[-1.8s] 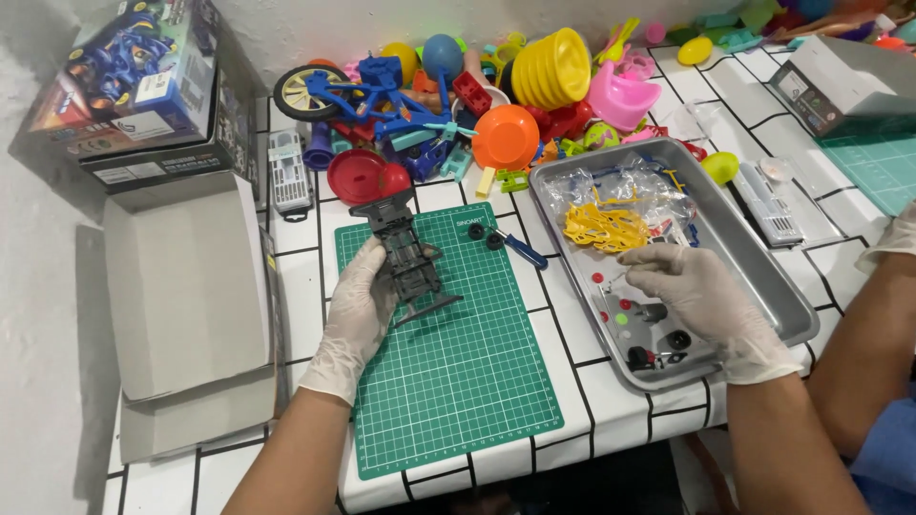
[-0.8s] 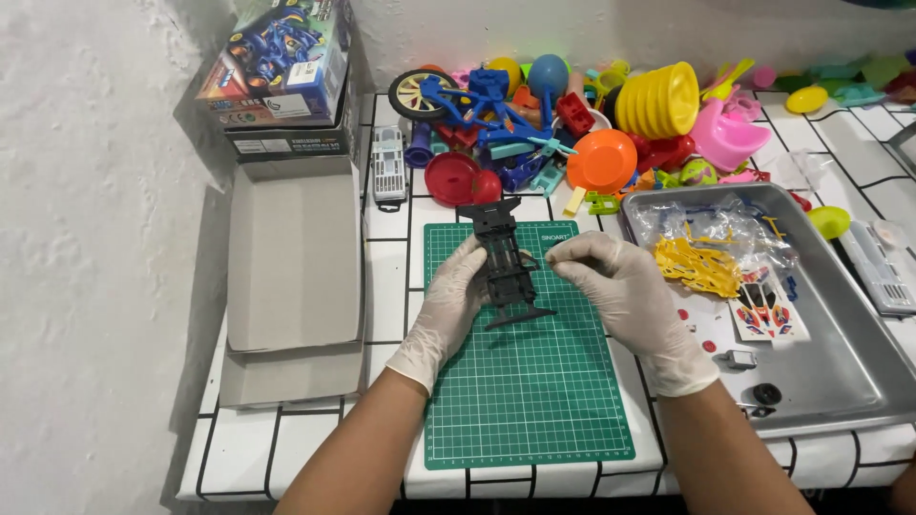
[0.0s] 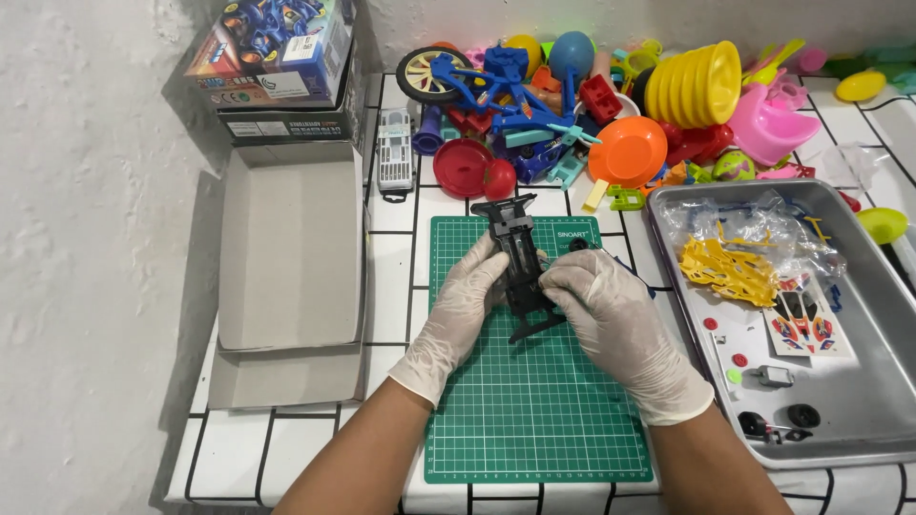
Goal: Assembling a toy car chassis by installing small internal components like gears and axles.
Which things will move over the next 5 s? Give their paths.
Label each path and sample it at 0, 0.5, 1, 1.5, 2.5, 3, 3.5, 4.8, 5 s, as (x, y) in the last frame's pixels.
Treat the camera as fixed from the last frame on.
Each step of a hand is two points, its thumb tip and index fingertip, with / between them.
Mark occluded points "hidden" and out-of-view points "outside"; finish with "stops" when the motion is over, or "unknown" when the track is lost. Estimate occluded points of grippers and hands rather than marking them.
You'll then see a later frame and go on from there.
small metal contact clip: hidden hidden hidden hidden hidden hidden hidden (745, 326) (661, 281)
right hand: (544, 288)/(545, 286) (546, 289)/(544, 284) (541, 299)/(539, 291) (534, 305)/(533, 296) (535, 302)/(530, 283) (552, 300)/(527, 277) (589, 301)/(592, 297) (747, 328)/(737, 312) (672, 283)/(655, 269)

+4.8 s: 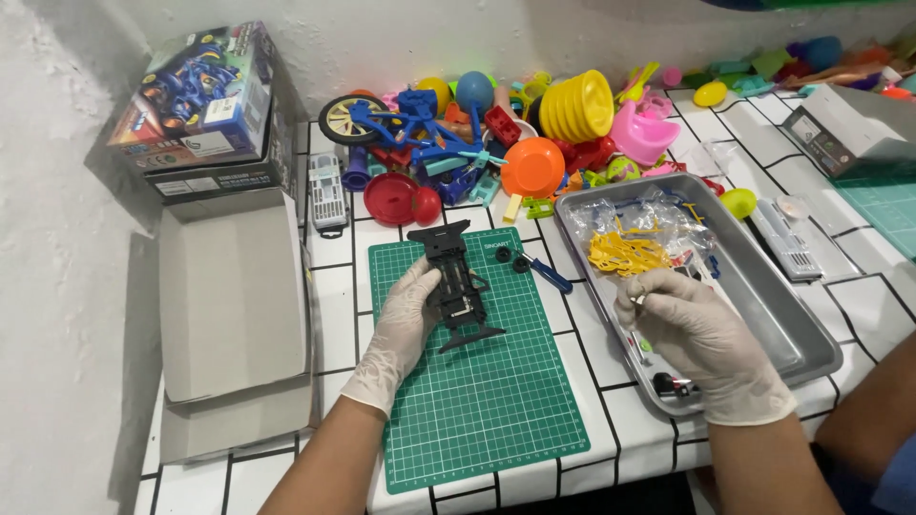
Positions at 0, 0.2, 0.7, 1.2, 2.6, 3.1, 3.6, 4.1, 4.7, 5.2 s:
small metal contact clip: (461, 315) (458, 311) (447, 301) (450, 304) (450, 306) (450, 309) hidden hidden hidden hidden
small metal contact clip: (638, 299) (564, 271) (495, 239) (490, 245) (477, 258) (465, 265) hidden hidden hidden hidden
right hand: (640, 300)/(631, 289) (573, 272)/(557, 262) (499, 239)/(492, 226) (493, 245)/(491, 233) (480, 263)/(482, 249) (471, 268)/(476, 262) (454, 296)/(454, 292) (454, 306)/(454, 298) stops

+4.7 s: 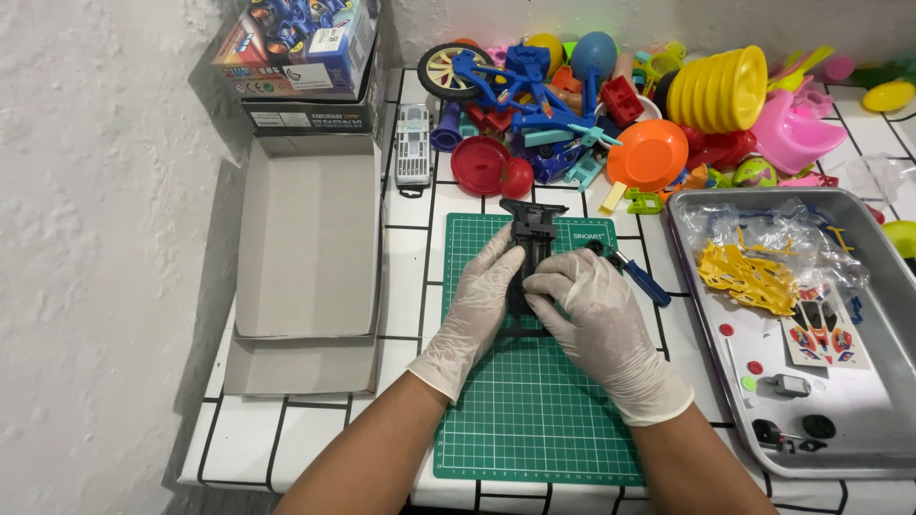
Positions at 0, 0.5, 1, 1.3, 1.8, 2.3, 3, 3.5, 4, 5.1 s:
left hand: (522, 249)/(525, 218) (521, 248)/(526, 218) (523, 249)/(528, 221) (525, 248)/(531, 218) (527, 248)/(533, 218) (524, 249)/(529, 219) (522, 249)/(528, 218) (528, 249)/(536, 217) (532, 255)/(541, 224) (532, 256)/(542, 226)
right hand: (531, 296)/(531, 289) (531, 295)/(528, 287) (532, 292)/(530, 278) (530, 293)/(530, 279) (526, 295)/(528, 278) (527, 291)/(525, 276) (528, 292)/(533, 268) (532, 290)/(528, 278) (531, 291)/(532, 286) (531, 300)/(532, 285)

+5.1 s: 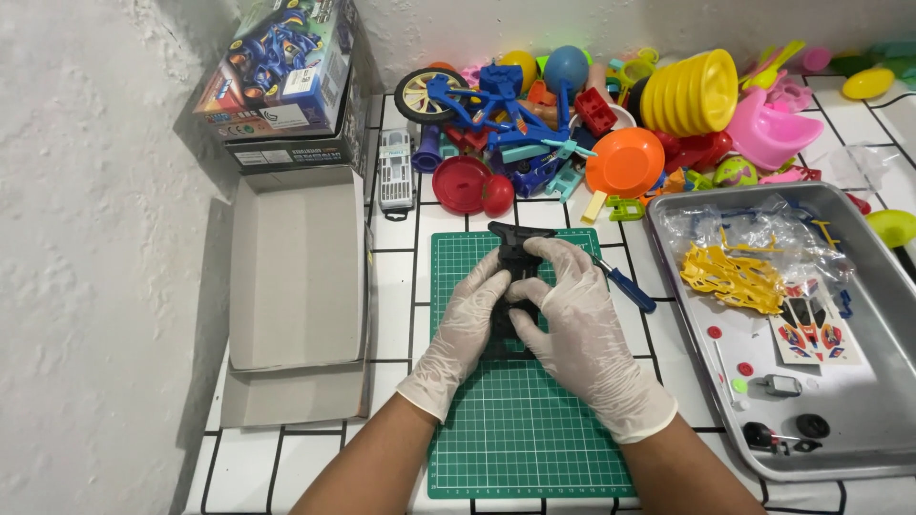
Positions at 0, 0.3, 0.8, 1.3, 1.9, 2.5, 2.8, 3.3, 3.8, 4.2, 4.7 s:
black toy car chassis: (515, 285) (510, 286) (493, 281) (493, 280) (509, 319) (530, 323) (510, 292) (508, 295) (518, 305) (520, 307) (501, 316)
small metal contact clip: hidden hidden (495, 313) (502, 329) (511, 350) (533, 354) (520, 319) (517, 322) (523, 332) (523, 334) (503, 341)
small silver electric motor: (781, 385) (781, 385) (781, 385) (781, 385) (781, 385) (781, 385) (781, 385) (772, 385) (763, 386) (756, 386) (754, 386)
left hand: (511, 272)/(520, 241) (502, 267)/(510, 237) (486, 262)/(495, 229) (485, 266)/(483, 249) (499, 298)/(503, 281) (523, 292)/(526, 287) (497, 271)/(499, 264) (499, 278)/(502, 262) (504, 287)/(514, 272) (513, 285)/(515, 270) (493, 302)/(492, 302)
right hand: (514, 315)/(514, 300) (530, 304)/(515, 285) (570, 275)/(556, 249) (548, 273)/(537, 258) (545, 314)/(535, 298) (644, 349)/(640, 316) (794, 397)/(778, 373) (773, 392)/(760, 370) (785, 402)/(772, 375) (750, 412)/(746, 403) (753, 407)/(752, 403)

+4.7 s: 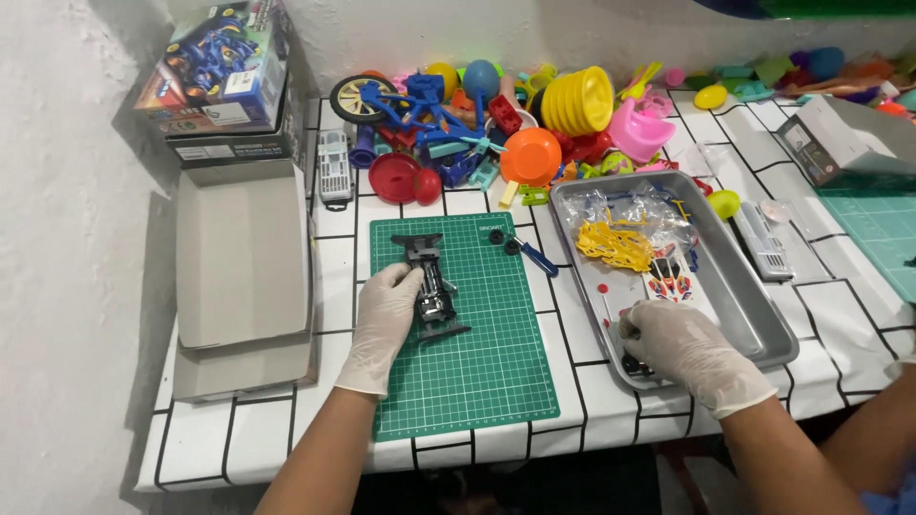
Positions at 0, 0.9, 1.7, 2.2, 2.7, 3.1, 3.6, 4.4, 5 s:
black toy car chassis: (429, 288) (409, 278) stops
small silver electric motor: (627, 328) (535, 275) (454, 245) (460, 240) (462, 244) (462, 242) (461, 245) (461, 245) (470, 242)
left hand: (423, 277)/(423, 279) (529, 280)/(524, 261) (433, 235)/(430, 218) (440, 238)/(438, 222) (450, 243)/(445, 225) (448, 244)/(442, 228) (449, 245)/(443, 232) (451, 241)/(447, 230) (459, 243)/(458, 227)
right hand: (628, 344)/(629, 343) (522, 285)/(520, 272) (454, 245)/(462, 206) (451, 255)/(457, 221) (453, 251)/(456, 230) (454, 246)/(456, 231) (454, 253)/(455, 234) (456, 253)/(460, 235) (461, 250)/(472, 226)

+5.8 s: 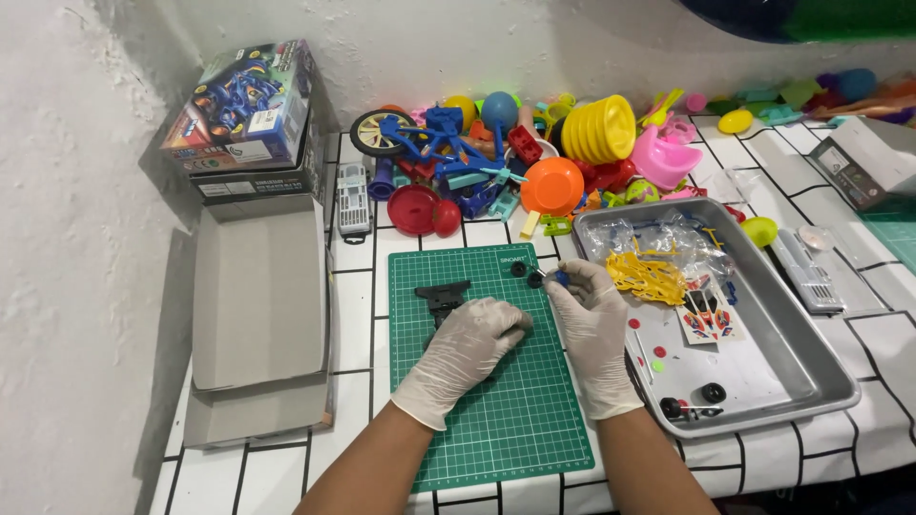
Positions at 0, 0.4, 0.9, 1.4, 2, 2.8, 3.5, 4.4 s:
small silver electric motor: (558, 278) (552, 280) (552, 280) (533, 297) (513, 317) stops
left hand: (522, 330)/(527, 329) (524, 338)/(521, 334) (517, 338)/(516, 335) (502, 319)/(504, 311) (506, 317)/(506, 312) (513, 327)/(507, 312) (515, 328)/(510, 319) (514, 331)/(512, 319)
right hand: (546, 283)/(563, 263) (540, 286)/(557, 264) (540, 287)/(557, 266) (521, 305)/(532, 279) (506, 327)/(504, 303) (515, 319)/(515, 300) (512, 315)/(516, 318) (514, 317)/(516, 321)

